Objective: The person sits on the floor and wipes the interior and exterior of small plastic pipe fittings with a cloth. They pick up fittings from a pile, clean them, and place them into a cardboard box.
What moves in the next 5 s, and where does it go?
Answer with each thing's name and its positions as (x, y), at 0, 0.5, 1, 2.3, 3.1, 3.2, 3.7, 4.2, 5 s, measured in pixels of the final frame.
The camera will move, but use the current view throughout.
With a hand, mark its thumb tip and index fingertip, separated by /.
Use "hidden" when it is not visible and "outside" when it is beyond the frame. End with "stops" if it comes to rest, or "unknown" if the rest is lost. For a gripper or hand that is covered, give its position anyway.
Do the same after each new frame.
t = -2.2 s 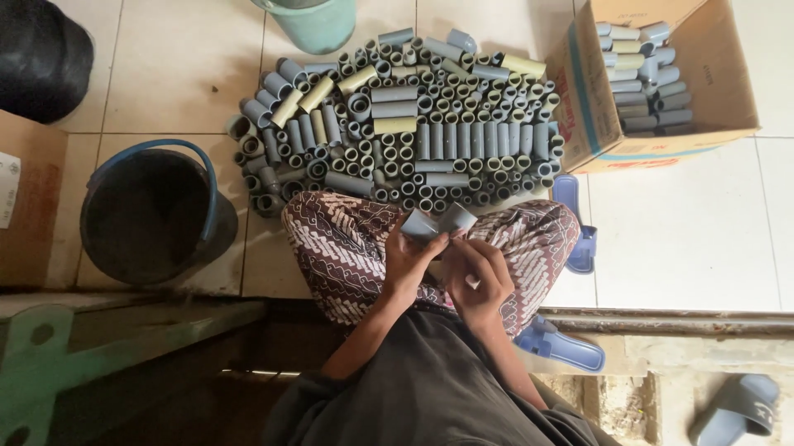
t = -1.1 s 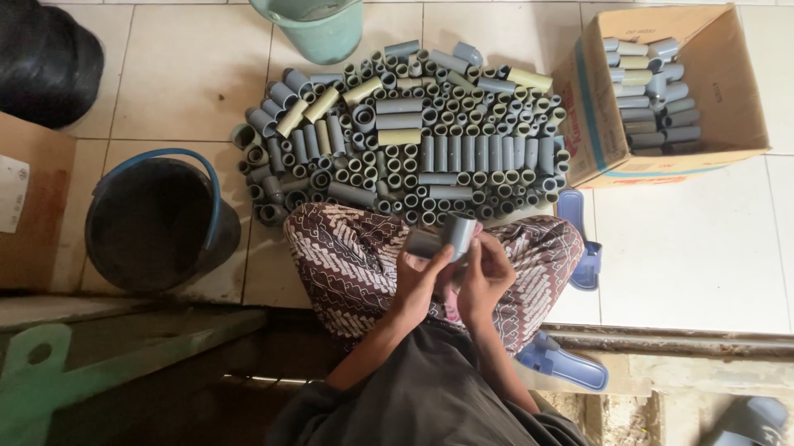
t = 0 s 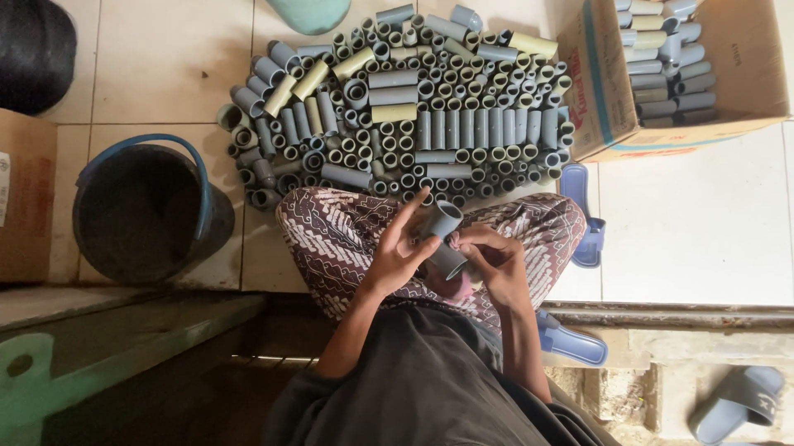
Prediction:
gray plastic elbow fitting: (442, 239) (434, 236) (445, 246) (440, 220) (457, 246) (446, 237) (451, 258) (433, 249) (415, 236)
pink wiping cloth: (455, 275) (465, 261) (459, 277) (451, 275) (465, 273) (457, 277) (459, 282) (441, 284) (430, 272)
left hand: (441, 242)/(430, 189) (439, 246)/(430, 207) (451, 259)/(444, 234) (447, 257)/(423, 203) (454, 281)/(441, 227) (447, 277)/(434, 224) (441, 280)/(439, 241) (430, 277)/(425, 246) (413, 236)/(405, 212)
right hand: (454, 248)/(452, 242) (486, 243)/(482, 243) (476, 256)/(470, 260) (452, 256)/(456, 249) (484, 227)/(483, 232) (470, 240)/(471, 244) (470, 232)/(470, 237) (442, 253)/(438, 258) (438, 249)/(439, 244)

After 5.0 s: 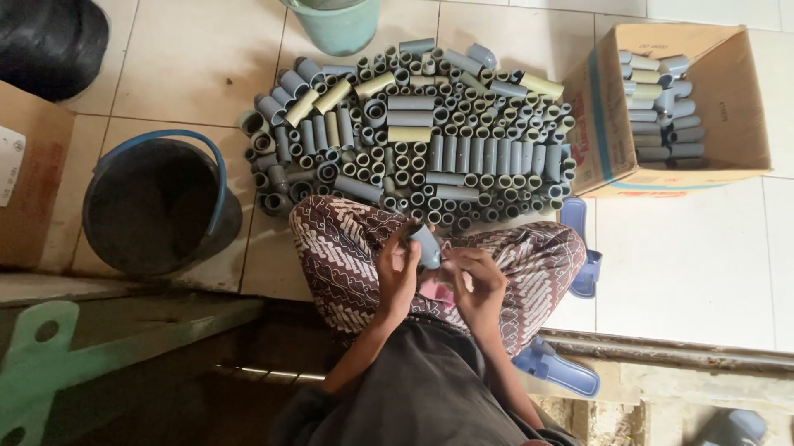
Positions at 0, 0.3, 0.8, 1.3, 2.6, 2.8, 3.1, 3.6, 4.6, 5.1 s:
gray plastic elbow fitting: (424, 247) (425, 250) (422, 244) (422, 240) (428, 242) (424, 242) (419, 242) (422, 235) (430, 240) (444, 252)
pink wiping cloth: (437, 282) (437, 285) (434, 284) (436, 280) (445, 280) (439, 279) (433, 281) (438, 277) (438, 281) (435, 305)
left hand: (422, 246)/(416, 223) (416, 246)/(415, 223) (429, 247)/(407, 217) (412, 240)/(395, 220) (449, 252)/(421, 212) (438, 250)/(416, 214) (436, 252)/(416, 215) (435, 245)/(416, 210) (439, 247)/(424, 223) (442, 257)/(436, 232)
right hand: (447, 261)/(448, 255) (444, 260)/(442, 260) (442, 262)/(440, 258) (445, 258)/(446, 250) (451, 254)/(449, 251) (449, 251)/(446, 247) (440, 253)/(439, 255) (436, 262)/(432, 262) (435, 264)/(428, 267) (437, 283)/(424, 276)

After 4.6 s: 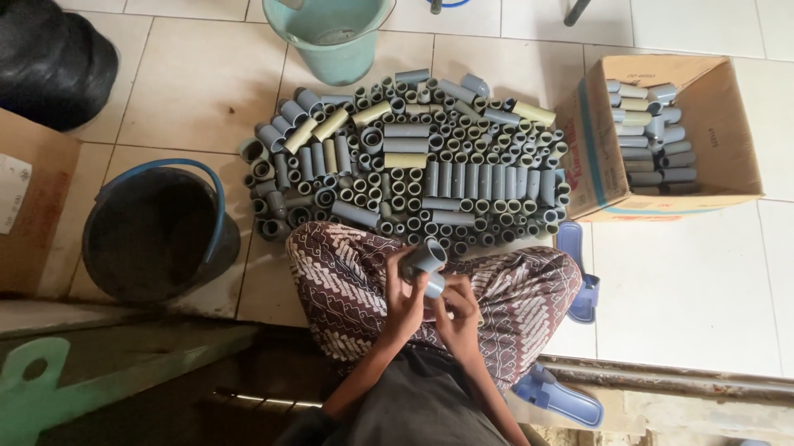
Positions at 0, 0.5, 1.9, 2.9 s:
gray plastic elbow fitting: (427, 266) (441, 278) (426, 274) (425, 276)
pink wiping cloth: (435, 307) (432, 332) (440, 337) (441, 312)
left hand: (435, 273)/(420, 249) (438, 283)/(433, 258) (447, 296)/(437, 247) (442, 285)/(422, 248)
right hand: (432, 290)/(425, 293) (434, 309)/(421, 302) (461, 311)/(454, 311) (452, 266)/(454, 262)

